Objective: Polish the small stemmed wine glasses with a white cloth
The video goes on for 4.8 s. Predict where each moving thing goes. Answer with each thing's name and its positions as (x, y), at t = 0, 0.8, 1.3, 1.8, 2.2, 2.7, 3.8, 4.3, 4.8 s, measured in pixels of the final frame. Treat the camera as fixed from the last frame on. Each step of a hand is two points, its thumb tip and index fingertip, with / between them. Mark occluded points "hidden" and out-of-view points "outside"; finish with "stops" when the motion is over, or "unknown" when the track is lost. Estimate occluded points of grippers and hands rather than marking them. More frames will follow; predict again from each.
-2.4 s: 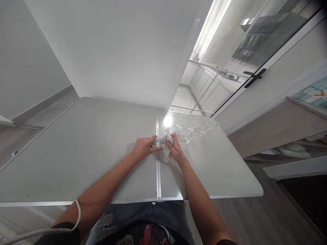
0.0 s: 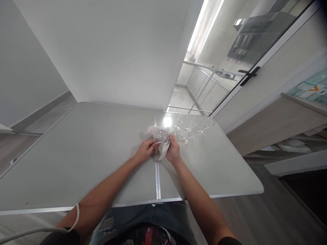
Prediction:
white cloth: (161, 143) (161, 151) (163, 141) (161, 144) (160, 146) (160, 145) (155, 155) (156, 158) (154, 155)
small stemmed wine glass: (160, 139) (160, 142) (156, 139) (158, 139) (159, 137) (162, 138) (152, 138) (151, 137) (148, 136)
left hand: (158, 143)/(159, 147) (155, 146)/(151, 149) (153, 137)/(151, 145) (155, 138)/(154, 145) (158, 141)/(156, 149) (159, 144)/(155, 151) (150, 135)/(153, 131) (149, 133)/(151, 131) (148, 133)/(149, 131)
right hand: (170, 134)/(164, 132) (167, 134)/(162, 140) (168, 137)/(165, 135) unknown

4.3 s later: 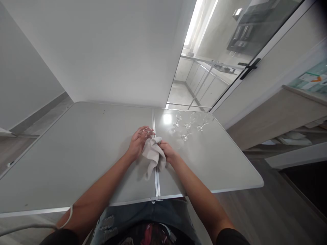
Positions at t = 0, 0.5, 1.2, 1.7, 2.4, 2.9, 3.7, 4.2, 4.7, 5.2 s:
white cloth: (154, 156) (152, 153) (150, 151) (160, 137) (165, 140) (164, 137) (162, 142) (164, 133) (162, 131) (160, 135)
small stemmed wine glass: (148, 135) (146, 134) (143, 134) (147, 135) (150, 135) (151, 137) (142, 131) (144, 132) (149, 136) (145, 134)
left hand: (146, 131)/(148, 128) (145, 131)/(146, 128) (141, 130)/(142, 125) (153, 139)/(145, 130) (154, 139)/(145, 133) (156, 141)/(146, 134) (147, 134)/(137, 128) (148, 135)/(138, 129) (154, 140)/(145, 133) (151, 137)/(142, 131)
right hand: (152, 145)/(153, 146) (152, 142)/(152, 145) (150, 147)/(150, 146) (162, 140)/(159, 137) (167, 136)/(166, 132) (165, 137)/(164, 132) (166, 137)/(164, 135) (170, 135)/(164, 133) (166, 137)/(163, 126) (166, 138)/(161, 128)

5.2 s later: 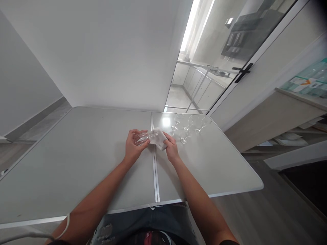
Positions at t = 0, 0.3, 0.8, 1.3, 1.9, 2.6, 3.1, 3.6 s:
white cloth: (159, 139) (164, 144) (156, 159) (197, 152) (197, 151) hidden hidden (180, 180)
small stemmed wine glass: (144, 138) (148, 141) (150, 142) (210, 137) (198, 134) (201, 136) stops
left hand: (150, 141)/(141, 135) (153, 144)/(145, 137) (152, 145)/(148, 134) (151, 145)/(146, 152) (151, 145)/(146, 151) (151, 145)/(147, 151) stops
right hand: (165, 141)/(159, 132) (170, 140)/(165, 141) (156, 144)/(155, 146) (205, 137)/(203, 140) (198, 138)/(197, 141) unknown

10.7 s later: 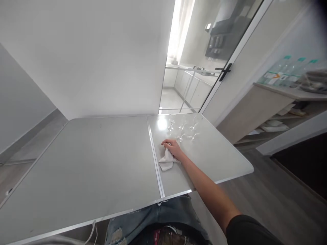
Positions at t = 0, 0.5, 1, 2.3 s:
white cloth: (167, 160) (166, 160) (168, 156) (177, 154)
right hand: (166, 145)/(162, 146) (166, 143)/(162, 144) (172, 142)/(171, 144) (181, 137)/(182, 140)

